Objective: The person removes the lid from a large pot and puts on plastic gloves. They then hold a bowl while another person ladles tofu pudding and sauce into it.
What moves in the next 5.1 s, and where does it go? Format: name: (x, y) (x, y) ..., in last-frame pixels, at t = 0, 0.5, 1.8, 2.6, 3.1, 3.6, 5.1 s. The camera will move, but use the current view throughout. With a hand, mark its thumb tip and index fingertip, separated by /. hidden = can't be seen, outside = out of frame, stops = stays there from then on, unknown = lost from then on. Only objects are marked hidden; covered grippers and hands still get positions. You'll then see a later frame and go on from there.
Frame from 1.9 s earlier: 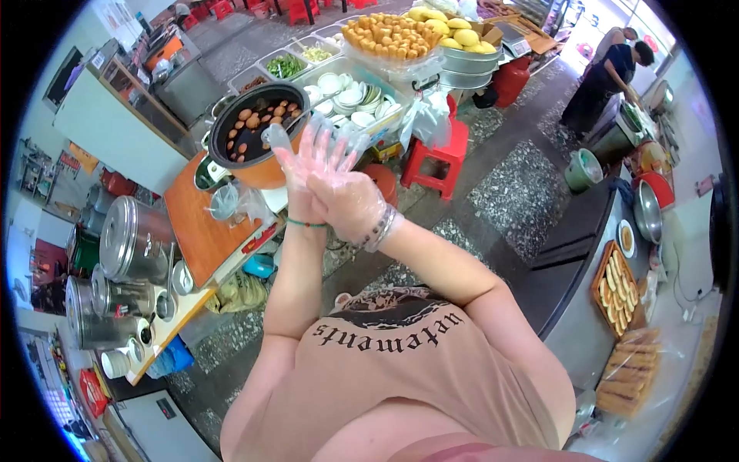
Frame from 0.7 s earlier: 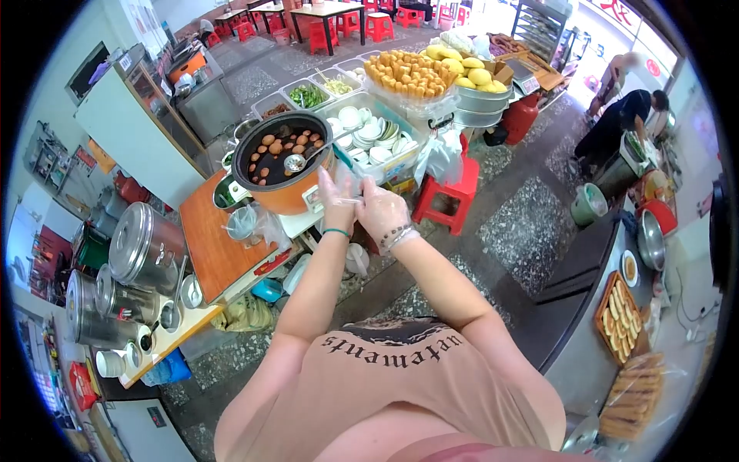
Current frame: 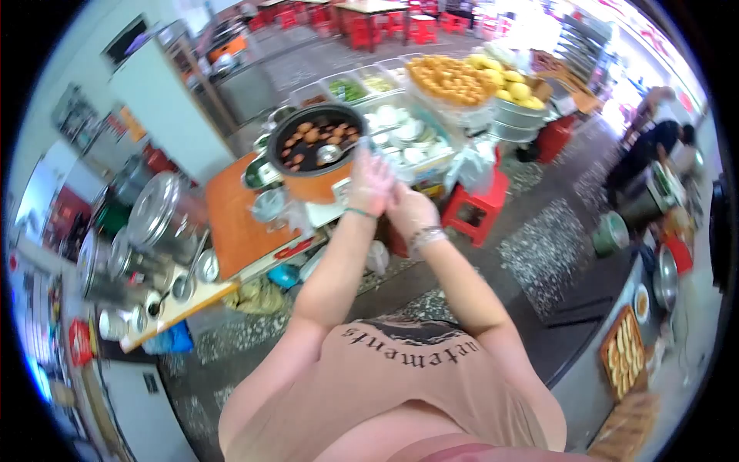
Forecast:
left hand: (361, 154)/(362, 141) (388, 177)/(377, 165) (391, 272)/(390, 231) (398, 283)/(395, 264) (414, 233)/(404, 215) (386, 179)/(394, 177) (573, 206)/(575, 139)
right hand: (391, 195)/(398, 194) (377, 216)/(384, 215) (392, 263)/(395, 266) (391, 265)/(393, 258) (392, 238)/(393, 232) (391, 235)/(395, 230) (482, 283)/(502, 274)

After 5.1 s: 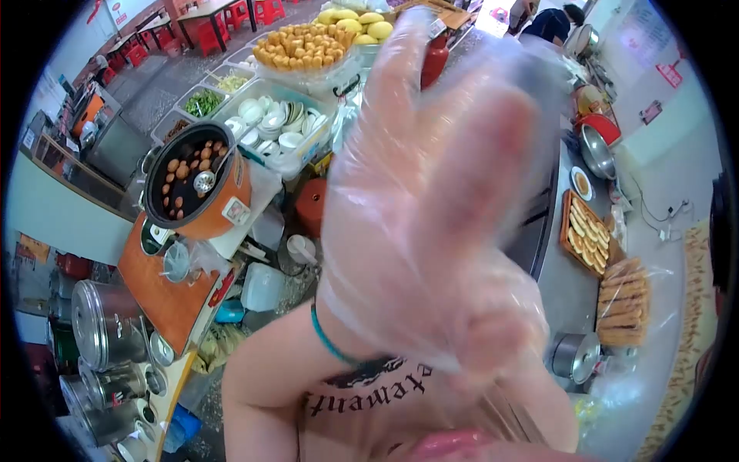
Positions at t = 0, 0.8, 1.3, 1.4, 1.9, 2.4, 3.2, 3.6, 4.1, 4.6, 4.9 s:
left hand: (527, 188)/(501, 68) (329, 128)/(308, 87) (339, 210)/(342, 181) (337, 234)/(339, 205) (348, 254)/(345, 242) (409, 243)/(411, 195) (414, 192)/(426, 142) (406, 215)/(424, 179) (392, 264)/(404, 239) (370, 233)/(375, 205) (401, 224)/(413, 182)
right hand: (416, 358)/(441, 335) (346, 237)/(351, 232) (340, 236)/(334, 215) (338, 242)/(341, 233) (341, 247)/(337, 239) (477, 328)/(500, 305) (372, 237)/(381, 231) (404, 206)/(404, 172) (359, 256)/(348, 241) (352, 254)/(345, 217) (388, 196)/(339, 163)

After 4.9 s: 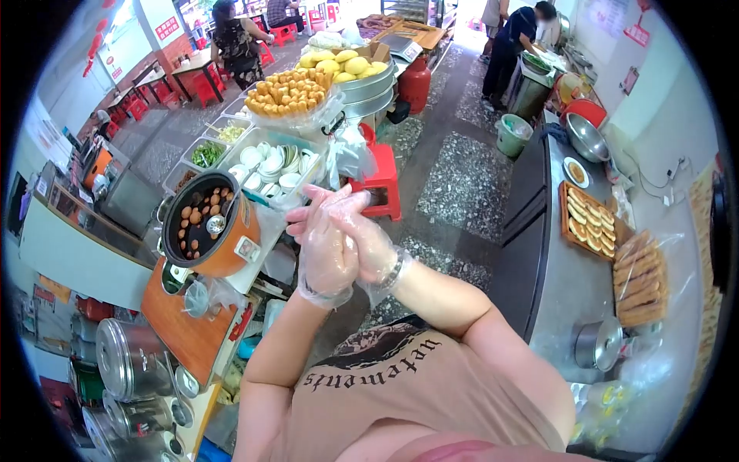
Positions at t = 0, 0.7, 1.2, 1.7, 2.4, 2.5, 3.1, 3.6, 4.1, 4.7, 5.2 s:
left hand: (354, 227)/(358, 193) (243, 182)/(277, 157) (261, 166)/(287, 151) (282, 163)/(305, 156) (263, 155)/(287, 145) (249, 155)/(277, 138) (236, 157)/(265, 132) (167, 220)/(179, 195) (134, 238)/(136, 223) (182, 176)/(194, 161) (405, 98)/(424, 103)
right hand: (336, 205)/(308, 189) (302, 277)/(296, 261) (316, 238)/(323, 227) (321, 239)/(325, 229) (317, 222)/(317, 214) (317, 215)/(317, 203) (311, 229)/(312, 195) (235, 264)/(240, 260) (182, 289)/(181, 280) (220, 246)/(222, 242) (376, 205)/(366, 173)

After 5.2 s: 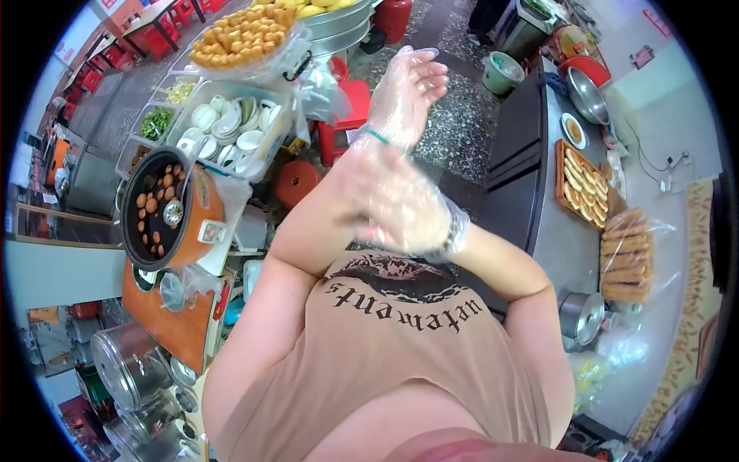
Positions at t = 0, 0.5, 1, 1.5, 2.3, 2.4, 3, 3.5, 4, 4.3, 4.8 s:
left hand: (405, 50)/(433, 60) (492, 142)/(493, 135) unknown
right hand: (363, 222)/(347, 180) (427, 116)/(430, 102) (425, 55)/(426, 57) (440, 34)/(441, 35) (508, 24)/(505, 16) (507, 17)/(503, 8) outside outside outside outside outside

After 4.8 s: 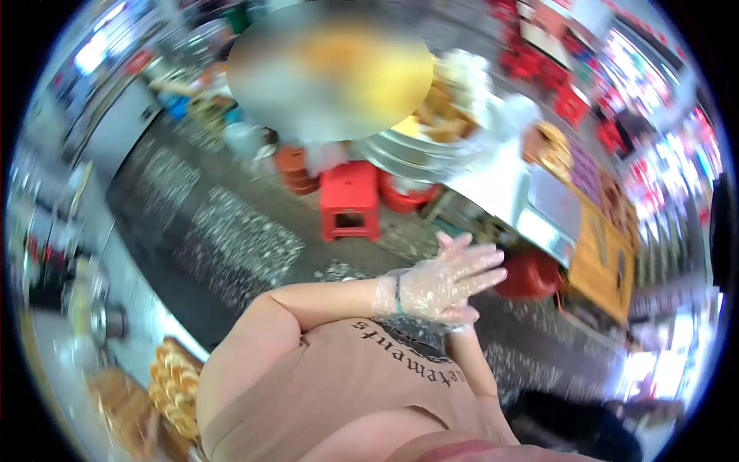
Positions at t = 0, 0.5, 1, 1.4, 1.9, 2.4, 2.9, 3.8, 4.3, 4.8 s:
left hand: (466, 318)/(495, 272) (160, 198)/(170, 187) (141, 135)/(145, 133) (117, 129)/(121, 129) (107, 100)/(111, 100) (98, 104)/(97, 105) (114, 77)/(111, 80) (137, 51)/(134, 53) (159, 36)/(157, 38) (181, 17)/(180, 19)
right hand: (428, 272)/(436, 249) (169, 223)/(163, 217) (146, 152)/(143, 152) (119, 138)/(118, 141) (109, 108)/(109, 106) (103, 97)/(106, 94) (116, 79)/(118, 78) (139, 45)/(140, 46) (167, 28)/(168, 28) (184, 17)/(185, 16)

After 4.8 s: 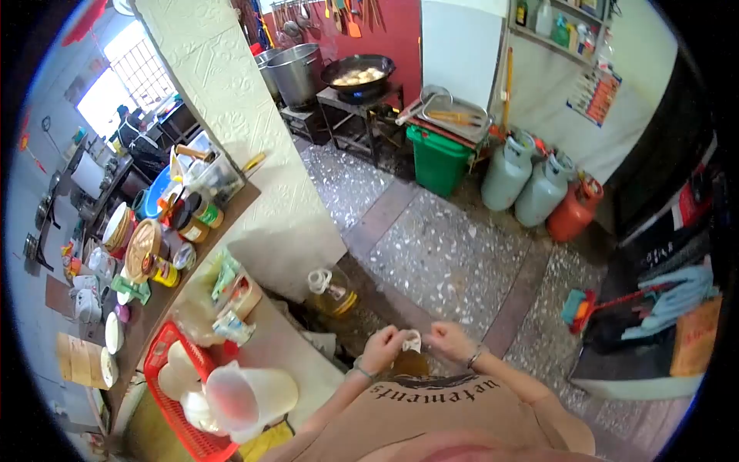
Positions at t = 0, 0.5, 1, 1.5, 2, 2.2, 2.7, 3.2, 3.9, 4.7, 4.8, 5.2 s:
left hand: (403, 333)/(395, 344) (391, 152)/(387, 159) (322, 96)/(307, 92) (260, 91)/(256, 93) (229, 82)/(226, 84) (215, 90)/(213, 93) (202, 82)/(203, 83) (200, 77)/(202, 77) (197, 85)/(200, 85) (168, 104)/(166, 109) (170, 104)/(168, 109) (178, 99)/(175, 103)
right hand: (424, 337)/(439, 341) (421, 161)/(431, 162) (346, 89)/(353, 88) (268, 78)/(273, 76) (236, 77)/(241, 77) (218, 82)/(223, 83) (210, 79)/(213, 79) (205, 77)/(207, 77) (194, 85)/(195, 87) (166, 105)/(165, 104) (167, 105)/(165, 105) (173, 101)/(174, 102)

